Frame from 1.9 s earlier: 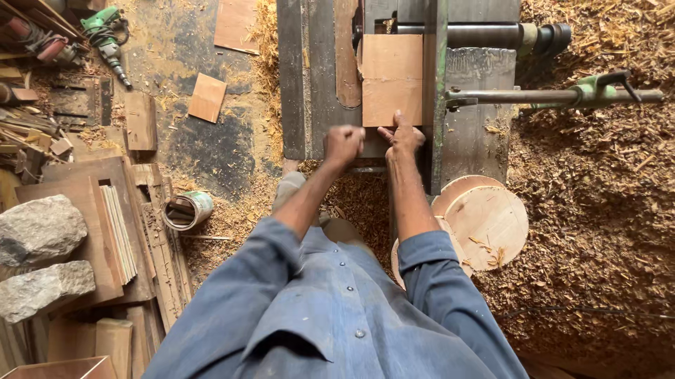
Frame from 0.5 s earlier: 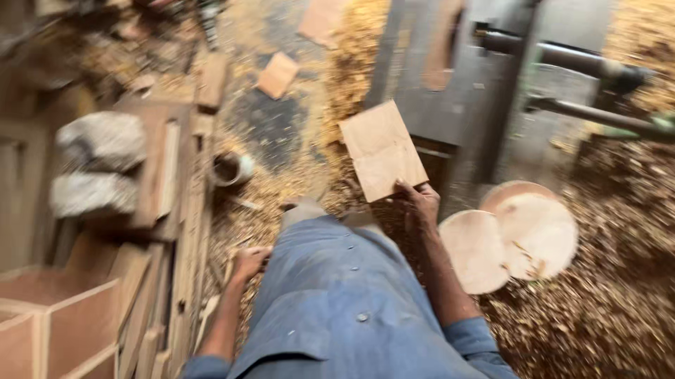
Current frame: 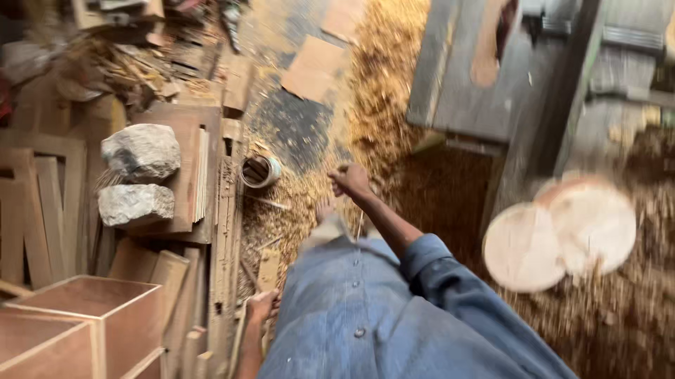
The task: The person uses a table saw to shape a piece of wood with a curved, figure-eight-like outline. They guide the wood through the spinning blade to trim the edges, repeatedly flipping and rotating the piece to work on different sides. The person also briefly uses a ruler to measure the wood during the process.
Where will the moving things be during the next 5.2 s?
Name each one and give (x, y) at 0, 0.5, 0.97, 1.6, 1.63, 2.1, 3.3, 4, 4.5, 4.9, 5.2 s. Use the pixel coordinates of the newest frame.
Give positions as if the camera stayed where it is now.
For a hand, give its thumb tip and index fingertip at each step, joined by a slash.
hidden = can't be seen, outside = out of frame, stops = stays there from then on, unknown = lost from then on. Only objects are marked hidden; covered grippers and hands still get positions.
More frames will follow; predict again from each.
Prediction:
rectangular plywood piece: (314, 69) (349, 92) stops
figure-eight plywood piece: (559, 237) (559, 236) (542, 233) (556, 232) (554, 242) (430, 172) (405, 120) (408, 106) (407, 99) (407, 94) (408, 89)
left hand: (280, 283)/(282, 288) (331, 210)/(325, 214) (497, 223)/(490, 214) (514, 229)/(523, 227) (515, 221)/(519, 226) (361, 166)/(359, 162) (364, 123)/(356, 117) (365, 104)/(357, 98) (362, 100)/(354, 94) (361, 95)/(353, 92) (363, 92)/(356, 85)
right hand: (333, 171)/(335, 175) (526, 280)/(527, 286) (513, 274)/(515, 280) (526, 265)/(513, 263) (522, 259)/(510, 259) (481, 202)/(481, 208) (442, 167)/(438, 154) (442, 153)/(439, 140) (444, 145)/(441, 136) (443, 140)/(442, 132) (442, 135)/(443, 125)

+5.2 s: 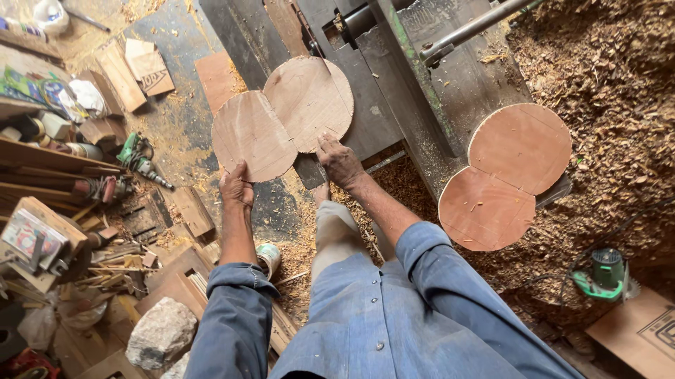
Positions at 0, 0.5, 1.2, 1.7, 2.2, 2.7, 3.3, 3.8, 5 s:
figure-eight plywood piece: (283, 118) (275, 103) (277, 100) (273, 94) (268, 87) (284, 126) (414, 106) (312, 21) (305, 140)
left hand: (242, 161)/(235, 157) (233, 149)/(226, 144) (236, 149)/(232, 148) (233, 142)/(224, 150) (228, 134)/(224, 135) (271, 183)/(272, 177) (314, 253)/(317, 261) (296, 233)/(302, 233) (275, 187)/(269, 183)
right hand: (324, 153)/(319, 142) (316, 135)/(314, 133) (322, 133)/(319, 132) (314, 122)/(313, 122) (309, 112)/(310, 115) (313, 168)/(318, 166) (443, 152)/(448, 156) (357, 93)/(365, 82) (348, 175)/(338, 162)

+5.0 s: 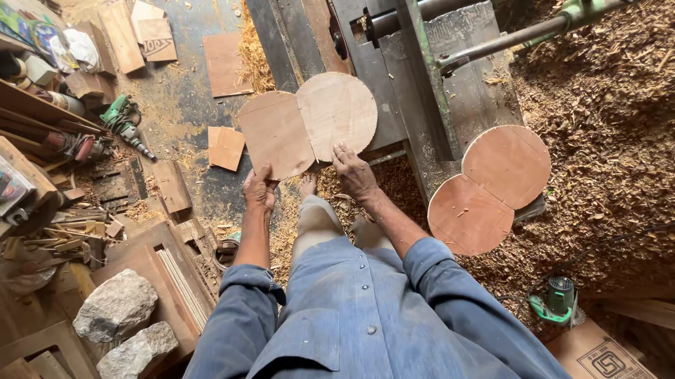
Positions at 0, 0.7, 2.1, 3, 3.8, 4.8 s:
figure-eight plywood piece: (307, 124) (303, 113) (300, 85) (293, 65) (306, 94) (347, 17)
left hand: (269, 165)/(263, 161) (265, 155)/(261, 153) (262, 128)/(256, 127) (254, 110)/(251, 111) (289, 152)/(290, 154) (283, 260)/(284, 268)
right hand: (343, 165)/(335, 150) (339, 153)/(332, 140) (331, 121)/(329, 112) (326, 96)/(324, 94) (323, 149)/(332, 148) (377, 48)/(385, 44)

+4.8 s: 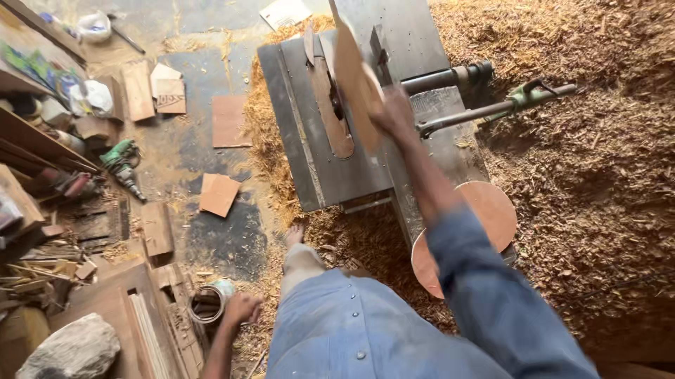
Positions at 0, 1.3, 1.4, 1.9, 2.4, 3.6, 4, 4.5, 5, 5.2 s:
figure-eight plywood piece: (356, 79) (275, 129) (281, 166) (357, 239) (349, 204) (345, 184) (346, 170) (338, 146) (335, 134) (331, 125)
left hand: (264, 294)/(263, 303) (208, 227)/(214, 226) (230, 212)/(241, 206) (314, 257)/(318, 240) (320, 226)/(296, 220) (325, 230)/(327, 237) (326, 214)/(328, 217) (317, 189)/(316, 194) (315, 177)/(314, 180) (310, 169)/(308, 175)
right hand: (378, 105)/(385, 104) (301, 157)/(303, 154) (317, 195)/(318, 185) (404, 257)/(422, 232) (376, 243)/(374, 240) (370, 226)/(358, 230) (369, 210)/(359, 215) (356, 181)/(351, 190) (353, 170)/(349, 182) (350, 163)/(346, 176)

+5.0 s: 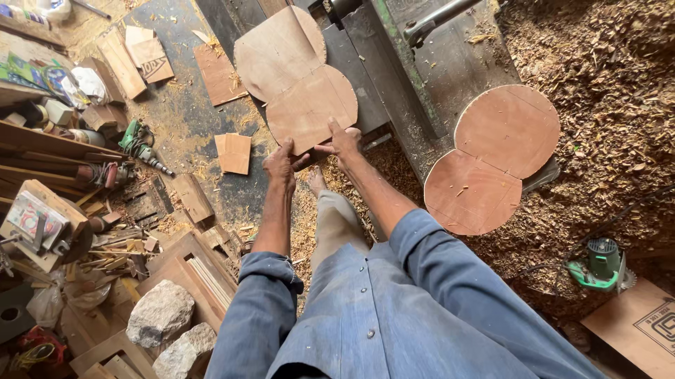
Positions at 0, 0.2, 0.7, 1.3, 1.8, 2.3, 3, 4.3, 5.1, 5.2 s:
figure-eight plywood piece: (296, 81) (289, 71) (286, 61) (332, 152) (374, 111) (279, 103) (319, 173) (311, 120) (295, 90) (288, 86)
left hand: (290, 140)/(291, 144) (283, 131)/(284, 139) (280, 119)/(282, 123) (324, 208)/(328, 213) (324, 255)/(328, 255) (296, 215)/(245, 198) (310, 194)/(308, 194) (294, 139)/(295, 138) (278, 110)/(272, 110) (275, 109)/(269, 109)
right hand: (331, 118)/(332, 132) (325, 110)/(327, 126) (319, 104)/(325, 116) (369, 177)/(367, 171) (405, 147)/(411, 133) (349, 130)/(351, 128) (367, 214)/(368, 216) (357, 155)/(358, 162) (340, 123)/(340, 129) (338, 121)/(339, 129)

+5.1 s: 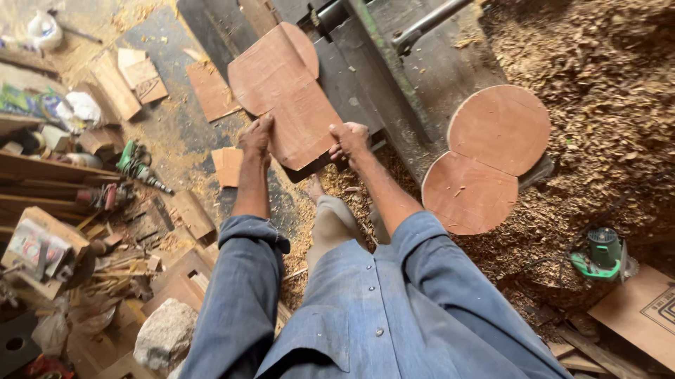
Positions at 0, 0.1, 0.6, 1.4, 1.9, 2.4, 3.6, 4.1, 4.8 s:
figure-eight plywood piece: (286, 97) (278, 93) (273, 100) (332, 62) (405, 121) (384, 91) outside (429, 79) (369, 181)
curved plywood offcut: hidden hidden (298, 67) (298, 67) (298, 67) (334, 131) (248, 282) (196, 299) hidden
left hand: (271, 117)/(264, 117) (268, 117)/(262, 117) (266, 120)/(261, 122) (340, 254)/(338, 249) (339, 221)/(332, 222) (359, 142)/(337, 135) (287, 291)/(279, 301) (199, 297)/(181, 297) (381, 207)/(373, 200)
right hand: (332, 126)/(332, 132) (329, 124)/(331, 132) (332, 126)/(338, 133) (357, 72)/(365, 59) (435, 144)/(442, 137) (412, 115)/(417, 113) outside (307, 85)/(306, 78) (387, 243)/(388, 226)

